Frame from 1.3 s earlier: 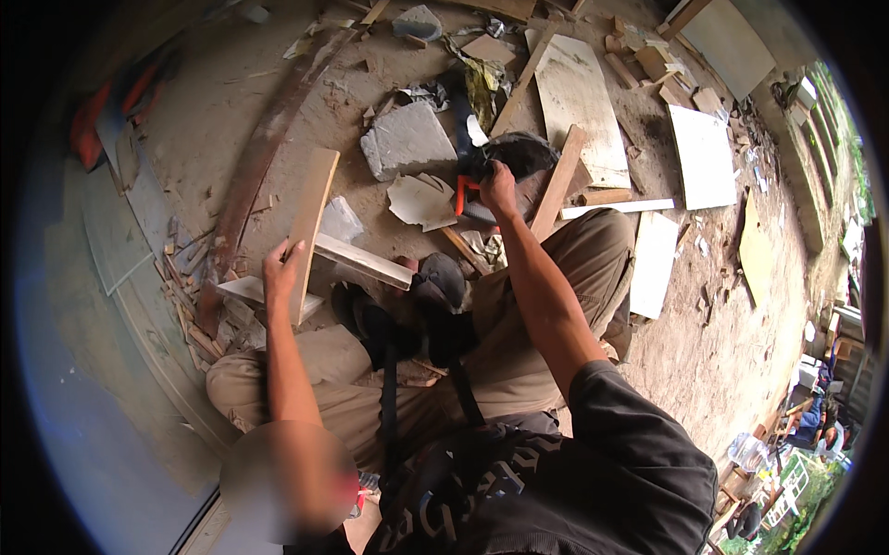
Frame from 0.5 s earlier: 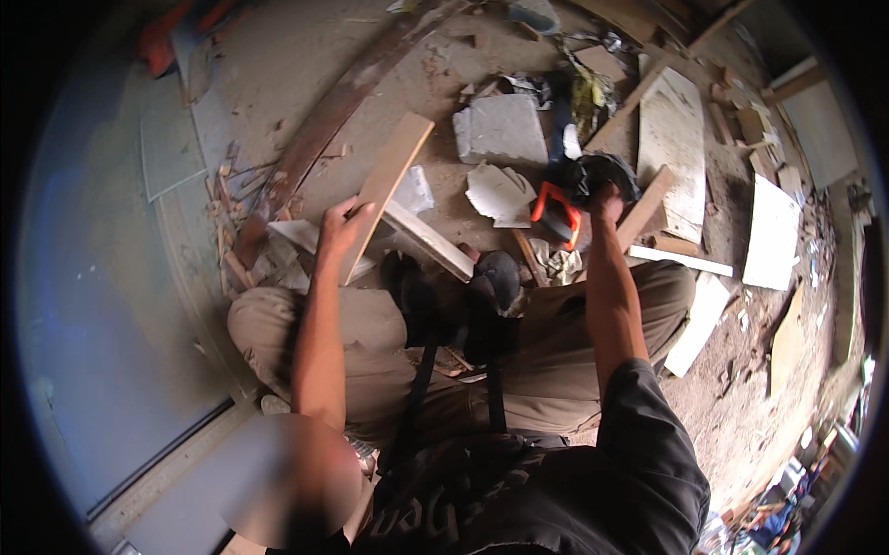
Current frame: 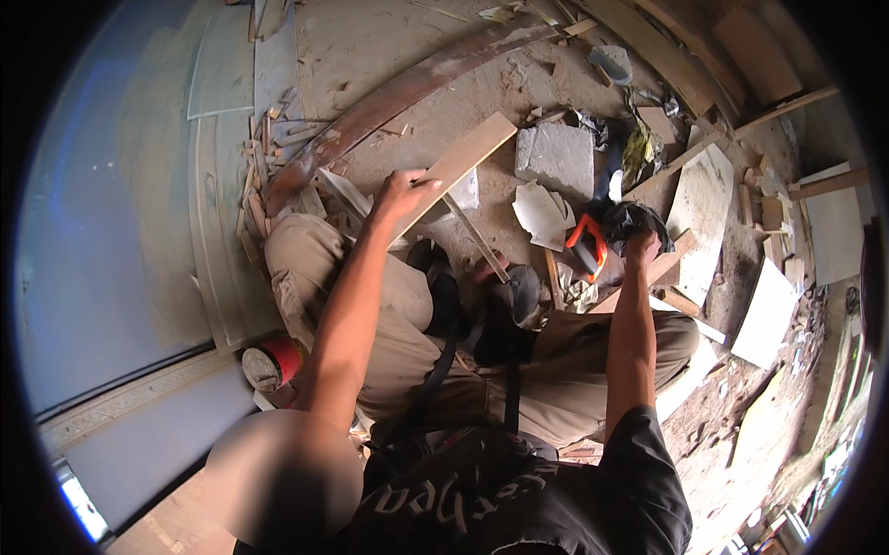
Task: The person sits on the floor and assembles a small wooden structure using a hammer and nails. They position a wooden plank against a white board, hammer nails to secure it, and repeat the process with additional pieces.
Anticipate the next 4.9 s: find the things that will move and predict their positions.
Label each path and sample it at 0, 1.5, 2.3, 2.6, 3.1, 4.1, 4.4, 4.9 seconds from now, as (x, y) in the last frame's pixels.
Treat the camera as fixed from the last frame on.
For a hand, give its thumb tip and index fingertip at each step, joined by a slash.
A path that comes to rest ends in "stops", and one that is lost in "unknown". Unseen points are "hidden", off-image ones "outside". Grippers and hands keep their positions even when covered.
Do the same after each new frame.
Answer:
long wooden plank with attached white end panel: (447, 173) (455, 169) (455, 170) (457, 172) (457, 166) (466, 167) (456, 170) (454, 171)
small white board: (475, 237) (469, 220) (469, 240) stops
claw hammer with wooden handle: (553, 275) (553, 275) hidden hidden hidden hidden hidden (550, 257)
left hand: (439, 184)/(418, 171) (446, 182)/(430, 169) (440, 179)/(441, 170) (445, 176)/(446, 170) (444, 176)/(446, 167) (446, 182)/(441, 174) (443, 188)/(436, 181) (437, 190)/(431, 184)
right hand: (640, 225)/(639, 228) (479, 240)/(472, 226) (455, 177)/(462, 175) (460, 174)/(466, 173) (456, 173)/(459, 171) (450, 172)/(458, 167) (537, 200)/(541, 197) (542, 260)/(552, 261)

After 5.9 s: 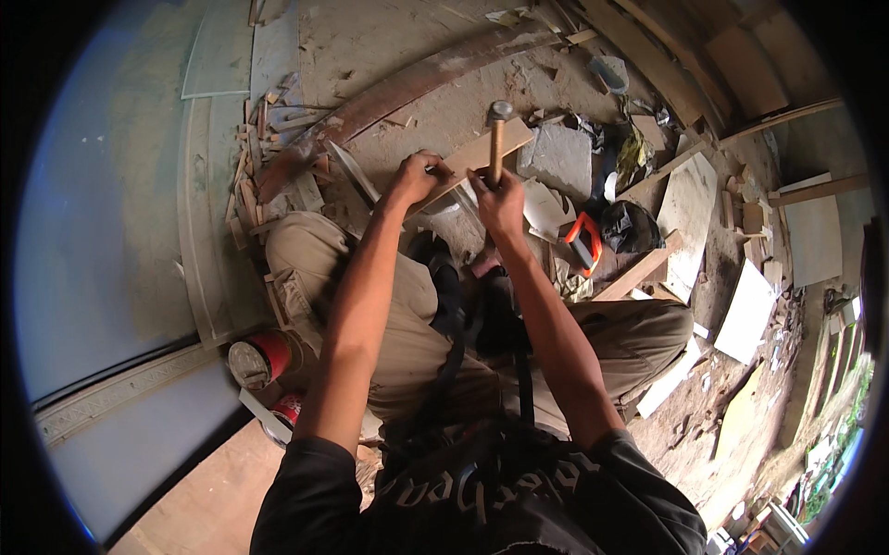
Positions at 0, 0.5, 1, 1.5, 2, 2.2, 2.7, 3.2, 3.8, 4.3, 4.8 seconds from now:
claw hammer with wooden handle: (497, 146) (455, 146) (450, 152) (448, 152) (449, 152) (443, 154) (445, 150) (479, 168) (474, 178) (465, 189) (474, 189)
right hand: (474, 175)/(481, 180) (455, 175)/(467, 172) (458, 179)/(469, 170) (458, 180)/(469, 171) (459, 178)/(468, 169) (456, 179)/(465, 172) (456, 179)/(465, 168) (481, 199)/(491, 209) (478, 214)/(489, 188) (473, 224)/(481, 197) (478, 225)/(488, 196)

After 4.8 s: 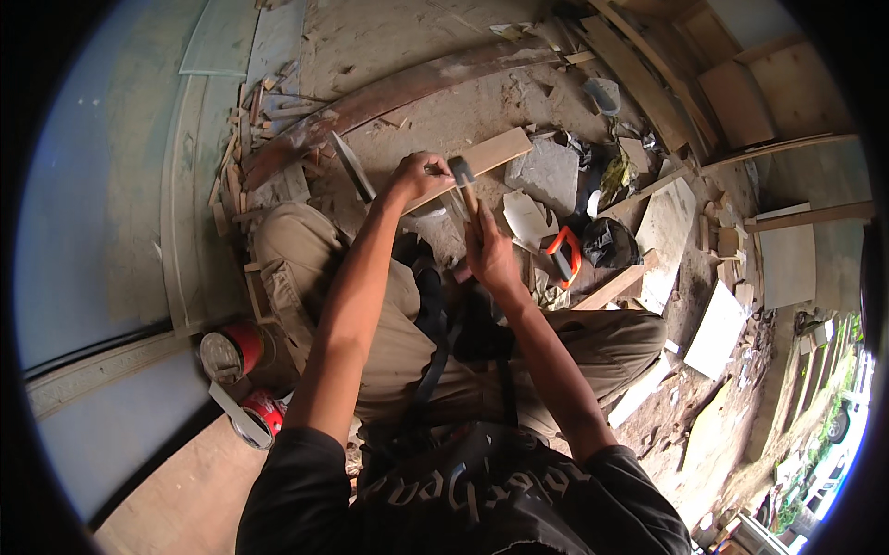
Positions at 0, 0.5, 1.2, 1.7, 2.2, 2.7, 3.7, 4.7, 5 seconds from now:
long wooden plank with attached white end panel: (469, 164) (457, 167) (456, 169) (455, 171) (452, 168) (450, 170) (455, 170) stops
small white board: (460, 219) (460, 219) (489, 235) (483, 234) (480, 233) (480, 232) (474, 232) (458, 224) (458, 224)
claw hammer with wooden handle: (469, 194) (513, 229) (488, 231) (490, 230) (494, 229) (488, 229) (495, 226) (463, 204) (464, 199)
left hand: (449, 181)/(444, 175) (447, 181)/(435, 161) stops
right hand: (470, 230)/(482, 202) (485, 261)/(515, 256) (478, 265)/(496, 259) (480, 264)/(496, 258) (478, 259)/(498, 257) (482, 258)/(498, 251) (487, 253)/(501, 253) (459, 229)/(472, 227) (459, 223)/(472, 220)

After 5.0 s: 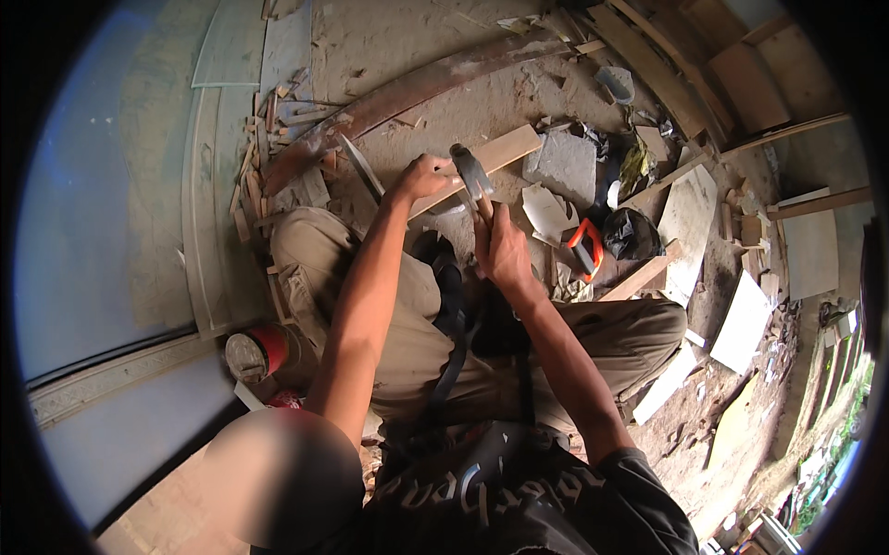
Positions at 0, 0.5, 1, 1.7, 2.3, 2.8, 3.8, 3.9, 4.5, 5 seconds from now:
long wooden plank with attached white end panel: (479, 164) (484, 166) (489, 171) (428, 126) (340, 153) (363, 146) (383, 132) (386, 133) stops
small white board: (472, 216) (472, 216) (472, 216) (472, 216) (457, 249) (470, 227) (489, 258) (493, 264) (523, 284) (539, 291)
claw hammer with wooden handle: (481, 194) (489, 198) (487, 198) (563, 229) (541, 262) stops
left hand: (456, 182)/(450, 163) (464, 186)/(460, 174) (462, 188)/(460, 171) (400, 128)/(391, 131) (311, 151)/(355, 168) (344, 151)/(362, 167) (361, 126)/(384, 135) (363, 130)/(381, 140) (372, 137)/(379, 149) (369, 136)/(379, 155)
right hand: (478, 220)/(492, 216) (490, 222)/(503, 222) (486, 221)/(498, 224) (550, 239)/(558, 252) (448, 276)/(485, 229) (467, 261)/(479, 252) (438, 269)/(444, 268) (440, 272)/(446, 271) (434, 279)/(440, 279) (438, 283)/(442, 281)

